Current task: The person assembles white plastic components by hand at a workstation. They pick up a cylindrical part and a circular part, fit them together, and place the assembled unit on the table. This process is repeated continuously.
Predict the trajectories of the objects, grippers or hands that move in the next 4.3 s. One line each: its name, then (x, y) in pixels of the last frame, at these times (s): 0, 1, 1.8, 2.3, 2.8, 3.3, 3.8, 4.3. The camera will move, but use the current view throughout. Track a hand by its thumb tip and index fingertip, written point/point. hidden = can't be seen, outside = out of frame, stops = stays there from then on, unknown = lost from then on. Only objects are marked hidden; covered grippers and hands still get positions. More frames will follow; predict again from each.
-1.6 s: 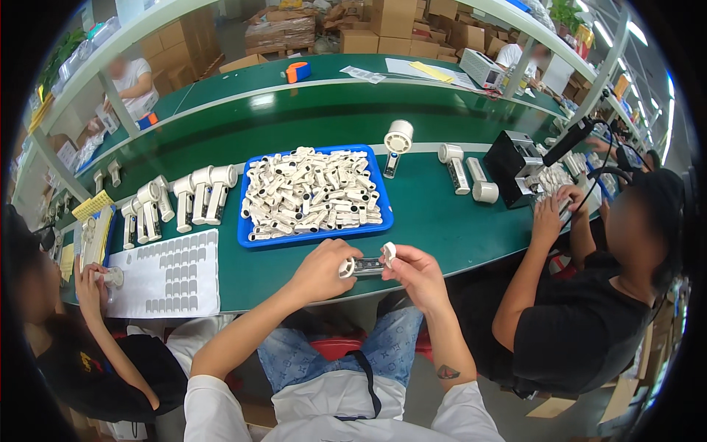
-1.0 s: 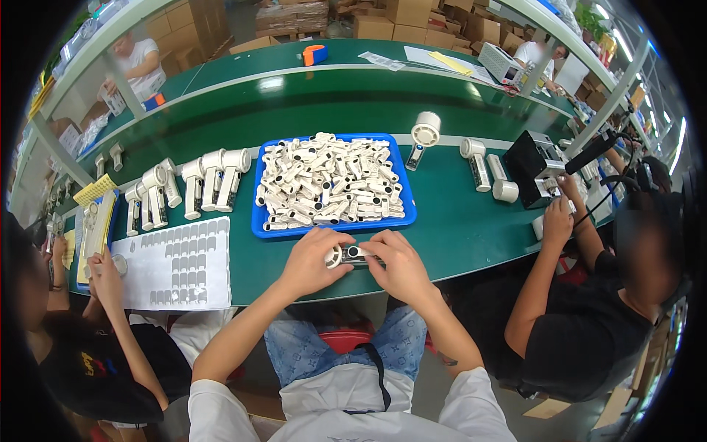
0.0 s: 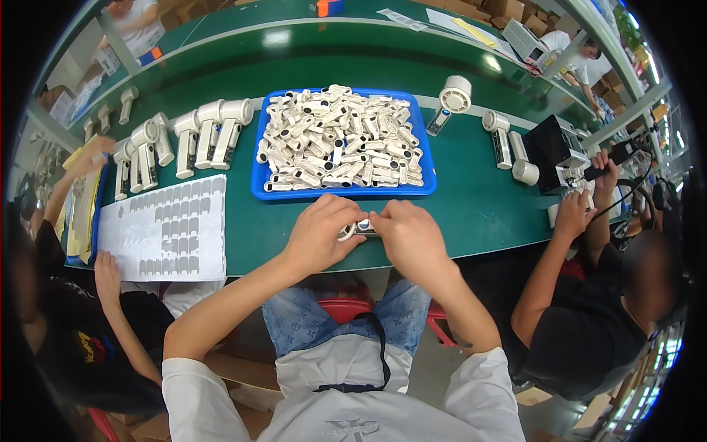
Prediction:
white handheld fan body: (356, 230) (373, 257) (173, 171) (107, 154) (114, 171) stops
white handheld fan body: (498, 136) (498, 136) (498, 136) (498, 136) (498, 136) (498, 136) (506, 136) (409, 222)
white handle cover with round window: (366, 225) (380, 250) hidden hidden hidden hidden hidden hidden
left hand: (358, 240)/(362, 218) (368, 263)/(370, 245) (200, 176)/(192, 172) (118, 156)/(106, 169) (115, 171)/(103, 175) (131, 142)/(127, 137) (295, 212)/(290, 199) (360, 147)/(351, 134)
right hand: (378, 228)/(373, 217) (381, 267)/(378, 238) (421, 330)/(383, 281) outside (454, 253)/(443, 268) (484, 177)/(499, 166) (495, 151)/(501, 154) (452, 232)/(433, 226)

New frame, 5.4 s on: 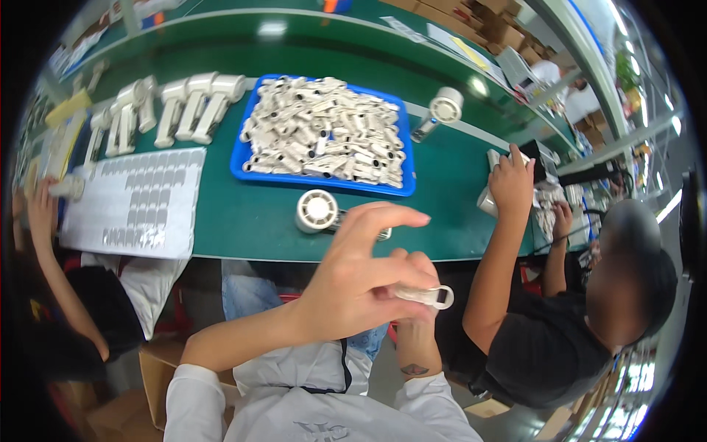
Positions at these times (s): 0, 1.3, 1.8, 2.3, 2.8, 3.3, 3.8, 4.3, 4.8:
white handheld fan body: (335, 217) (336, 221) (351, 239) (350, 252) (352, 253) (353, 253) (345, 250) (361, 224) (202, 134)
white handle cover with round window: (423, 295) (350, 217) (360, 236) (356, 250) (358, 247) (370, 246) (359, 252) (396, 244) hidden
left hand: (420, 318)/(421, 284) (339, 232)/(344, 211) (340, 242)/(344, 222) (341, 262)/(344, 241) (339, 256)/(345, 234) (348, 248)/(346, 227) (339, 260)/(335, 237) (346, 244)/(320, 168) (233, 161)/(219, 142)
right hand: (415, 304)/(398, 277) (360, 225)/(360, 215) (360, 248)/(359, 221) (354, 269)/(355, 236) (354, 266)/(354, 232) (363, 257)/(360, 223) (358, 263)/(355, 230) (398, 241)/(378, 215) (302, 266)/(298, 212)

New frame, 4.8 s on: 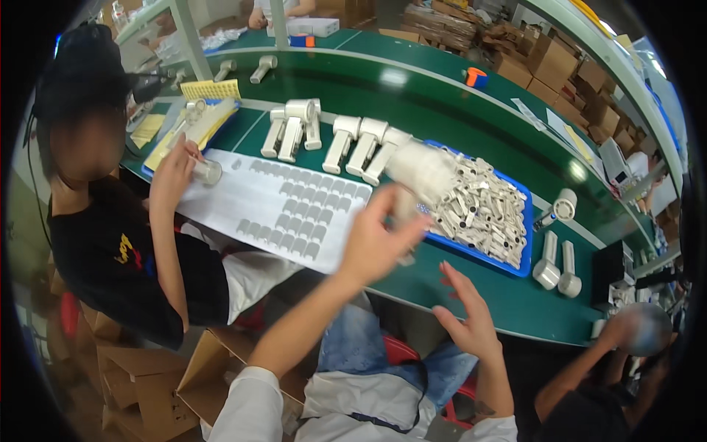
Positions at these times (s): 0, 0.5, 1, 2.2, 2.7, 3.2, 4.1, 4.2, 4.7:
white handheld fan body: (418, 186) (344, 145) (291, 120) (291, 120) (291, 120) (291, 120) (291, 120) hidden hidden
white handheld fan body: (547, 264) (547, 264) (547, 260) (446, 275) (444, 274) (457, 275) (466, 276) (464, 275) (462, 281)
white handle cover with round window: hidden hidden hidden hidden hidden (480, 182) (479, 278) (476, 275) (472, 281)
left hand: (421, 213)/(407, 191) (239, 121)/(230, 109) (308, 97)/(309, 79) (459, 182)/(461, 163) (463, 183)/(466, 179) (476, 189)/(486, 182) (465, 289)/(473, 262) (462, 289)/(470, 266) (461, 291)/(469, 273)
right hand: (441, 311)/(452, 267) (533, 303)/(548, 282) (531, 282)/(549, 258) (436, 290)/(461, 249) (440, 293)/(460, 260) (460, 293)/(473, 263) (486, 285)/(487, 272) (482, 285)/(482, 272) (479, 285)/(479, 276)

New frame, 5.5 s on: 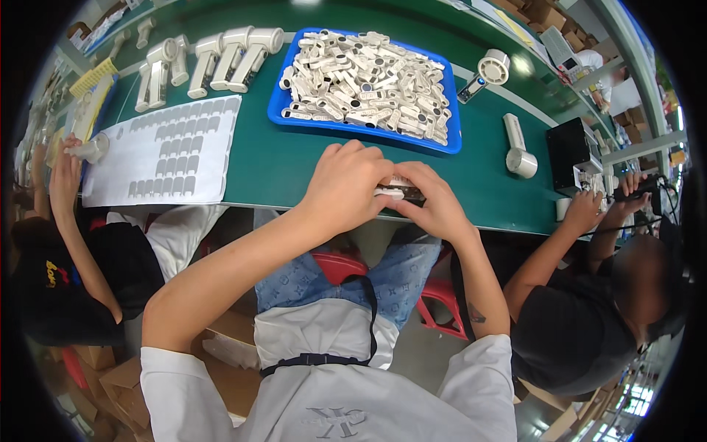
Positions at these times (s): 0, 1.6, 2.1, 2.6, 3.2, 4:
white handheld fan body: (389, 191) (366, 215) (364, 202) (283, 146) (116, 86) (121, 88)
white handheld fan body: (518, 149) (518, 149) (518, 149) (518, 149) (479, 149) (385, 160)
white handle cover with round window: (395, 183) (381, 221) (390, 211) (329, 175) hidden hidden
left hand: (379, 204)/(380, 180) (367, 225)/(367, 201) (375, 214)/(372, 169) (312, 172)/(287, 130) (133, 89)/(120, 87) (339, 74)/(351, 53)
right hand: (392, 206)/(391, 170) (385, 224)/(386, 188) (400, 204)/(395, 180) (340, 204)/(327, 162) (475, 186)/(491, 151) (346, 173)/(359, 128)

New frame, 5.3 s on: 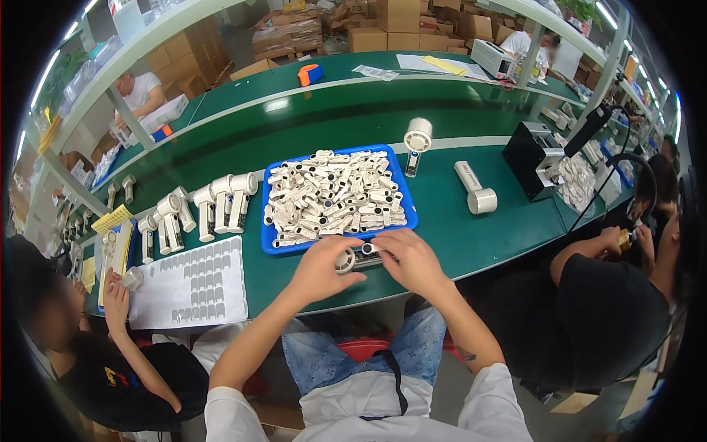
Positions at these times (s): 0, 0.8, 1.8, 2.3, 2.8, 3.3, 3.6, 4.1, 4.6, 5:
white handheld fan body: (356, 259) (352, 259) (384, 284) (384, 271) (228, 206) (146, 230) (142, 237) (148, 234) stops
white handheld fan body: (476, 190) (476, 190) (476, 190) (476, 190) (476, 190) (476, 190) (469, 187) (393, 254) (343, 275) (343, 275)
white handle cover with round window: (372, 249) (358, 257) (386, 275) (388, 270) hidden hidden hidden hidden hidden hidden
white handle cover with round window: hidden hidden hidden hidden hidden hidden hidden hidden (301, 211) (348, 247)
left hand: (359, 275)/(359, 243) (352, 267)/(352, 248) (375, 287)/(376, 272) (382, 279)/(372, 256) (257, 220)/(240, 211) (151, 237)/(139, 240) (145, 214)/(136, 212) (304, 201)/(307, 187) (310, 213)/(303, 195) (352, 258)/(343, 240)
right hand: (382, 253)/(375, 241) (365, 265)/(367, 259) (393, 289)/(380, 263) (395, 281)/(382, 257) (345, 280)/(332, 246) (473, 215)/(480, 186) (470, 213)/(480, 184) (347, 287)/(356, 256) (311, 259)/(321, 230) (363, 258)/(360, 246)

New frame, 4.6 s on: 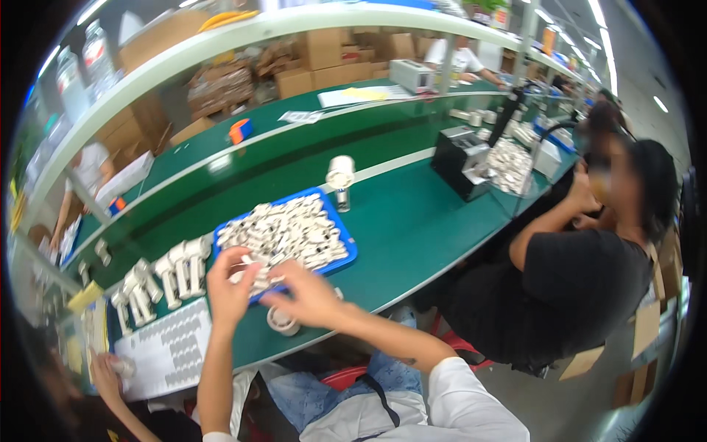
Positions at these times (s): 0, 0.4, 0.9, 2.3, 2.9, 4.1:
white handheld fan body: (296, 314) (296, 314) (299, 314) (323, 322) (329, 316) (307, 325)
white handle cover with round window: (250, 265) (296, 289) (314, 303) (327, 315) (335, 307) (313, 316)
left hand: (257, 265)/(248, 250) (302, 298)/(291, 284) (315, 323)/(300, 295) (322, 328)/(315, 315) (330, 324)/(319, 313) (319, 330)/(301, 302)
right hand: (267, 306)/(270, 279) (312, 295)/(306, 286) (325, 304)/(314, 296) (335, 328)/(319, 301) (339, 320)/(330, 301) (328, 323)/(313, 305)

